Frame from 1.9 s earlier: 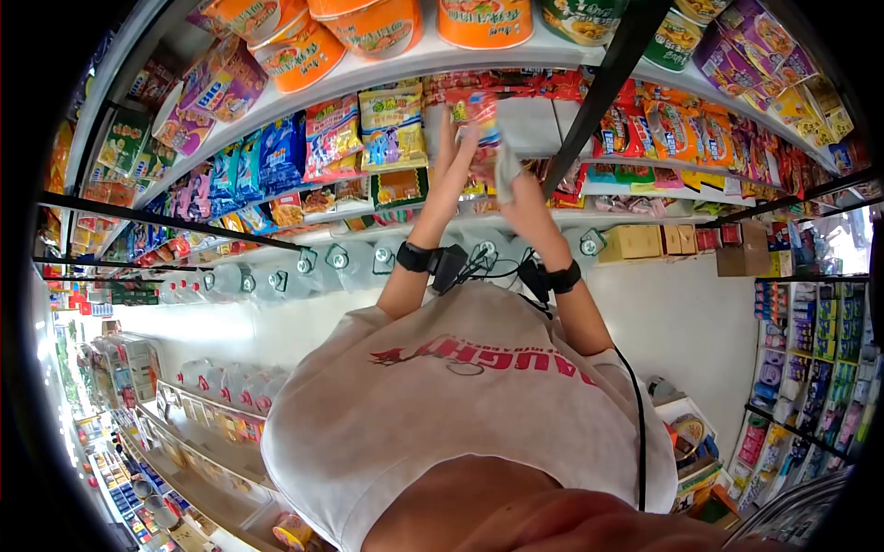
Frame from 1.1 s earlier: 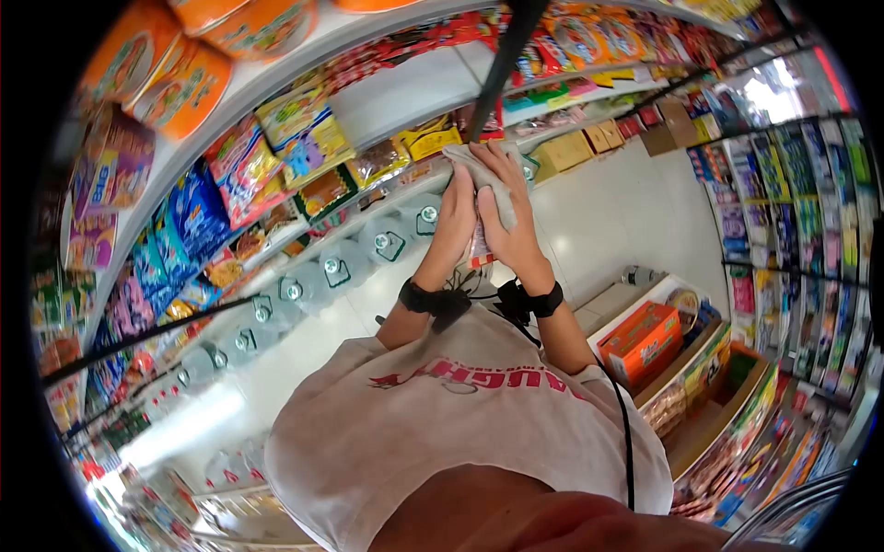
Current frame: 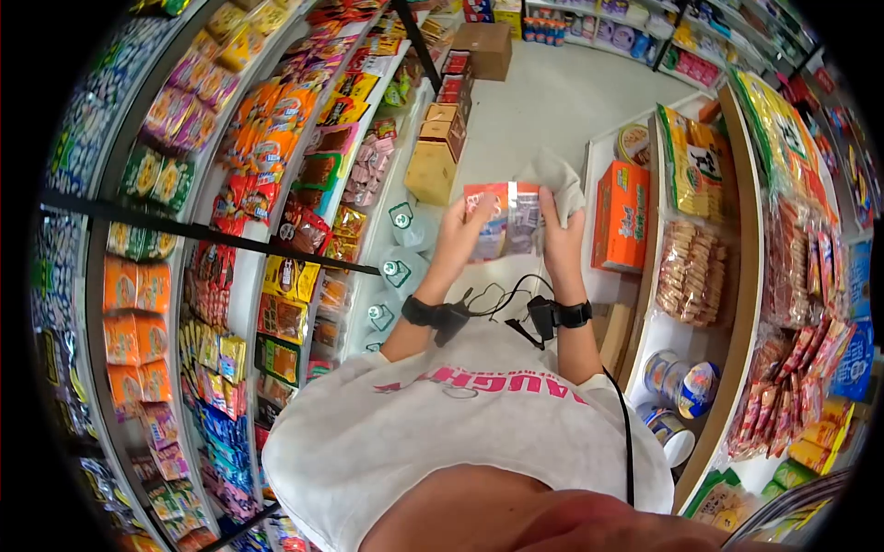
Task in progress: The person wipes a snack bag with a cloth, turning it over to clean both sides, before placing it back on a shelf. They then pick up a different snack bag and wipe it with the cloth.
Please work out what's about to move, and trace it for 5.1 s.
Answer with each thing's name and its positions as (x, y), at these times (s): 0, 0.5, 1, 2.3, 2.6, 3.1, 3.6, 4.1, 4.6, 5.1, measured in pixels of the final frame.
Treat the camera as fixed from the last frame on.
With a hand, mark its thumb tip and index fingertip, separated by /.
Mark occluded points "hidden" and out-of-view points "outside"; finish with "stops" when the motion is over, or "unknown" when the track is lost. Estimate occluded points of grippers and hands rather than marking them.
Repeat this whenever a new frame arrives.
grey cloth: (559, 182) (599, 208) (549, 198) (584, 233) (656, 271) (741, 424) (782, 441) (798, 456) (825, 366) (749, 255)
red cartoon snack bag: (501, 219) (547, 204) (539, 164) (532, 216) (587, 249) (719, 339) (827, 416) (838, 406) (842, 393) hidden
left hand: (489, 197)/(496, 200) (546, 174)/(551, 181) (532, 172)/(548, 140) (511, 224)/(523, 220) (555, 256)/(573, 243) (706, 334)/(711, 326) (832, 386)/(826, 390) unknown
right hand: (544, 190)/(546, 181) (577, 204)/(582, 197) (536, 190)/(560, 171) (572, 210)/(584, 208) (639, 259)/(646, 248) (740, 411)/(764, 410) (769, 429)/(797, 437) (793, 449)/(804, 454) (811, 367)/(835, 374) (769, 277)/(760, 246)

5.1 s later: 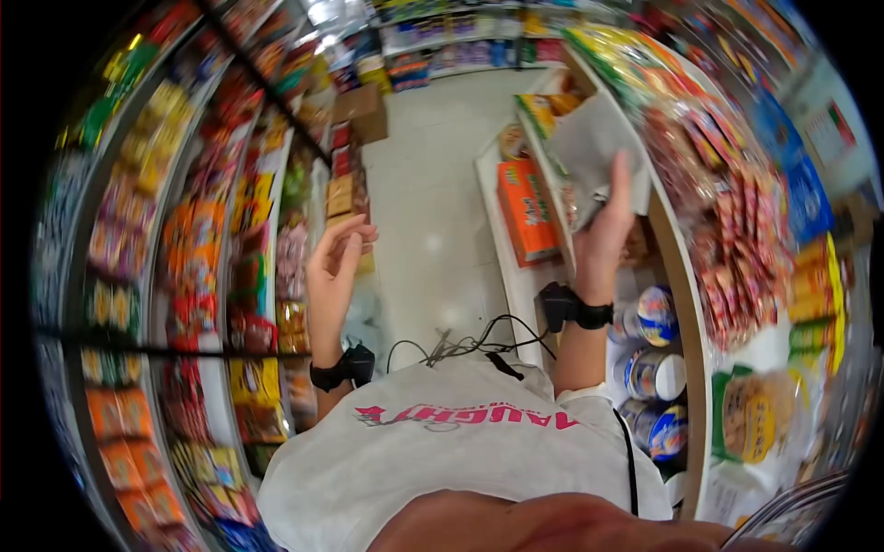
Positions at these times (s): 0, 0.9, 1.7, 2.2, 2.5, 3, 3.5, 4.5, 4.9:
grey cloth: (594, 155) (271, 259) (228, 409) (208, 408) (204, 397) (201, 393) (196, 390) (210, 406) (213, 369)
red cartoon snack bag: hidden hidden hidden hidden hidden (185, 403) (191, 406) (203, 428) (210, 398)
left hand: (356, 235)/(363, 220) (237, 461)/(234, 445) (221, 476)/(223, 469) (189, 419)/(184, 421) (192, 402)/(186, 405) (185, 405)/(185, 405) (192, 415)/(184, 413) (192, 443)/(195, 430) (196, 399)/(199, 390)
right hand: (621, 158)/(604, 143) (262, 238)/(263, 240) (213, 397)/(217, 401) (195, 396)/(200, 400) (192, 384)/(195, 389) (190, 379)/(194, 386) (188, 402)/(194, 397) (208, 420)/(209, 409) (202, 377)/(204, 367)

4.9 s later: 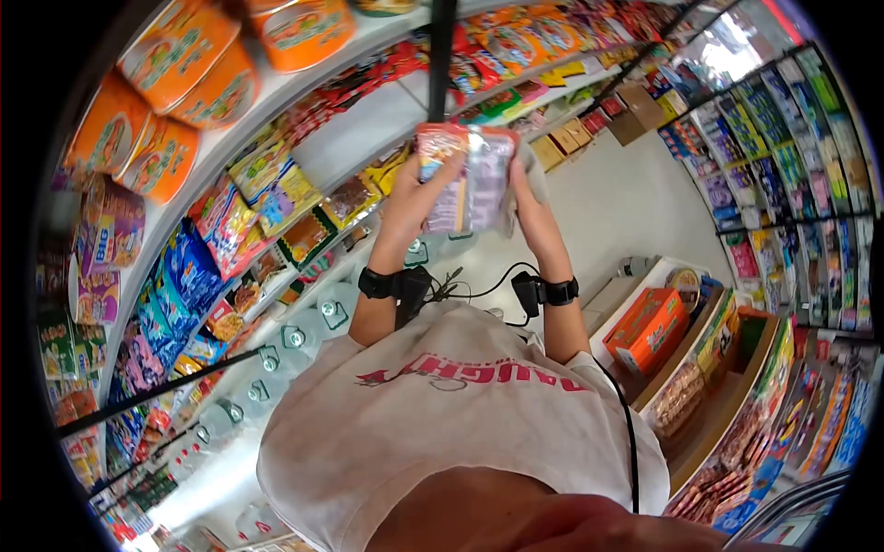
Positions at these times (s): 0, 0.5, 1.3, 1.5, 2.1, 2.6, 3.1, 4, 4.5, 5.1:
grey cloth: (526, 179) (665, 245) (670, 274) (677, 260) (643, 274) (657, 317) (702, 373) (728, 365) (745, 321) (736, 418)
red cartoon snack bag: (466, 178) (631, 247) (680, 287) (637, 277) (605, 250) (659, 289) (691, 366) (724, 350) (752, 311) (755, 394)
left hand: (456, 158)/(457, 148) (640, 233)/(634, 205) (657, 230)/(664, 241) (646, 223)/(656, 236) (604, 212)/(605, 220) (662, 289)/(666, 260) (711, 348)/(700, 357) (734, 340)/(729, 349) (756, 286)/(750, 304) (750, 375)/(747, 375)
right hand: (508, 164)/(502, 151) (653, 242)/(653, 229) (662, 274)/(683, 253) (674, 255)/(687, 241) (640, 253)/(627, 247) (659, 298)/(657, 290) (708, 365)/(706, 352) (725, 357)/(738, 360) (742, 305)/(749, 314) (748, 402)/(742, 400)

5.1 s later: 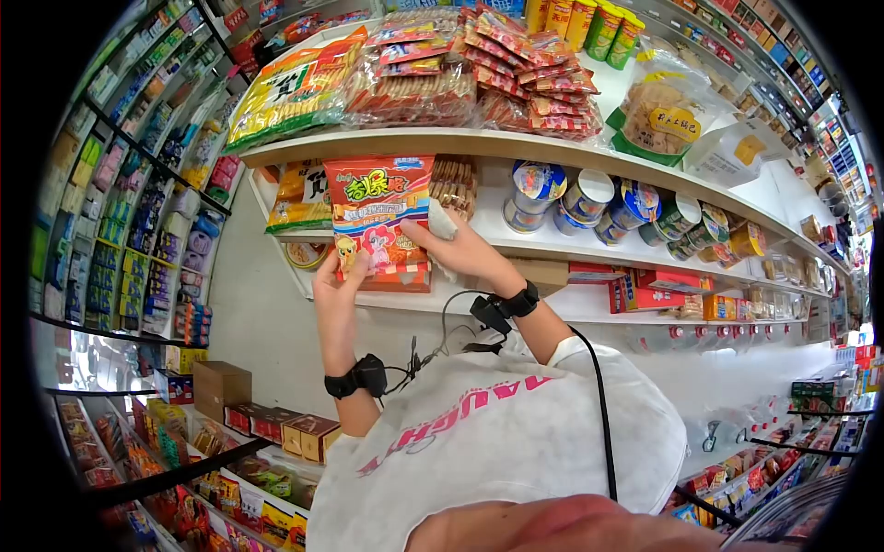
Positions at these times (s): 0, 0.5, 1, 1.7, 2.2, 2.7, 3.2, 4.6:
grey cloth: (441, 219) (610, 64) (539, 27) (520, 46) (321, 354) (346, 492) outside outside
red cartoon snack bag: (380, 221) (532, 31) (530, 2) (527, 15) hidden hidden hidden hidden
left hand: (362, 253)/(362, 243) (488, 59)/(473, 50) (517, 14)/(504, 9) (441, 125)/(436, 116) outside/(335, 526) outside outside outside
right hand: (404, 228)/(403, 224) (582, 67)/(593, 53) (533, 39)/(536, 25) (510, 47)/(516, 41) (312, 332)/(299, 331) (323, 489)/(323, 487) outside outside

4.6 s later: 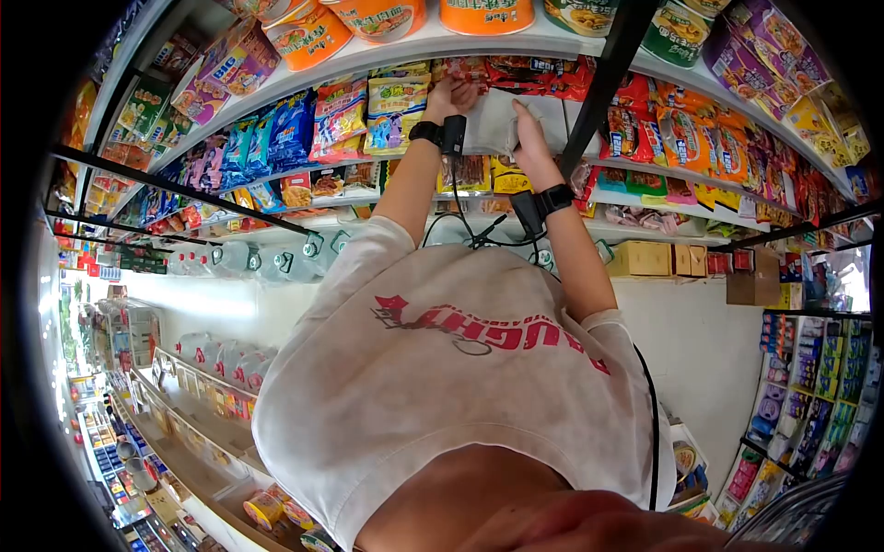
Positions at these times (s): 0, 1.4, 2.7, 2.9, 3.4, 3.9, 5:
grey cloth: (497, 123) (486, 141) (652, 314) (658, 370) (673, 420) (679, 436) (672, 399)
red cartoon snack bag: (466, 79) (447, 109) (612, 314) (626, 355) (646, 403) (686, 412) (667, 360)
left hand: (448, 77)/(460, 81) (422, 100)/(445, 97) (617, 287)/(623, 283) (640, 346)/(643, 322) (663, 391)/(665, 377) (676, 427)/(700, 393) (704, 315)/(708, 329)
right hand: (514, 100)/(501, 104) (477, 151)/(476, 131) (674, 305)/(657, 282) (671, 353)/(668, 335) (681, 410)/(680, 390) (676, 426)/(692, 408) (680, 390)/(663, 386)

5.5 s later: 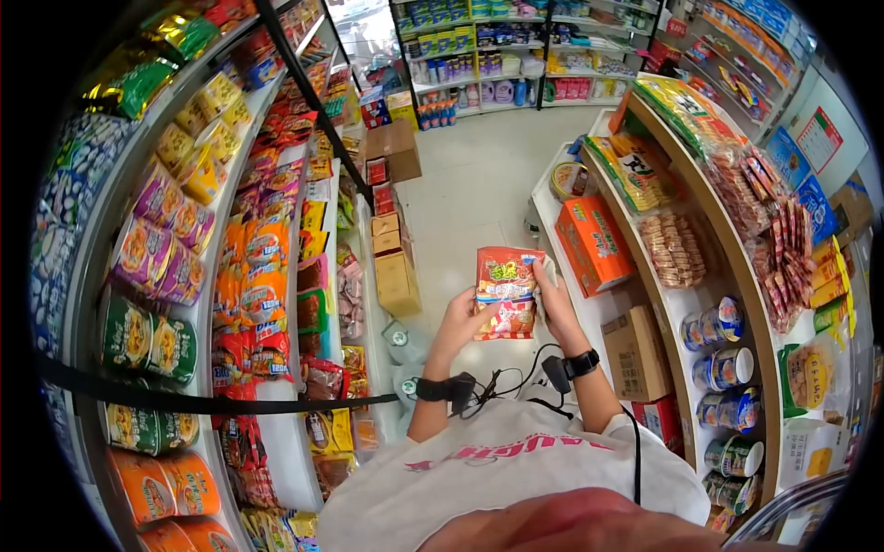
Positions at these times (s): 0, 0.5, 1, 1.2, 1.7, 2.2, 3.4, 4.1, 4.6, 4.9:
grey cloth: (547, 276) (641, 260) (687, 259) (684, 232) (651, 193) (702, 242) (813, 241) (745, 217) (611, 199) (576, 216)
red cartoon snack bag: (507, 293) (607, 236) (667, 228) (657, 230) (630, 184) (686, 199) (813, 222) hidden hidden hidden
left hand: (498, 303)/(499, 290) (603, 254)/(593, 237) (665, 243)/(660, 228) (652, 247)/(649, 233) (622, 205)/(625, 195) (667, 214)/(672, 201) (815, 228)/(817, 221) (621, 147)/(621, 145) (468, 182)/(492, 174) (531, 233)/(520, 230)
right hand: (540, 262)/(529, 264) (646, 258)/(631, 257) (688, 258)/(680, 257) (680, 240)/(684, 225) (641, 205)/(648, 193) (697, 224)/(695, 226) (812, 246)/(815, 252) (766, 224)/(759, 216) (633, 188)/(622, 186) (583, 201)/(572, 202)

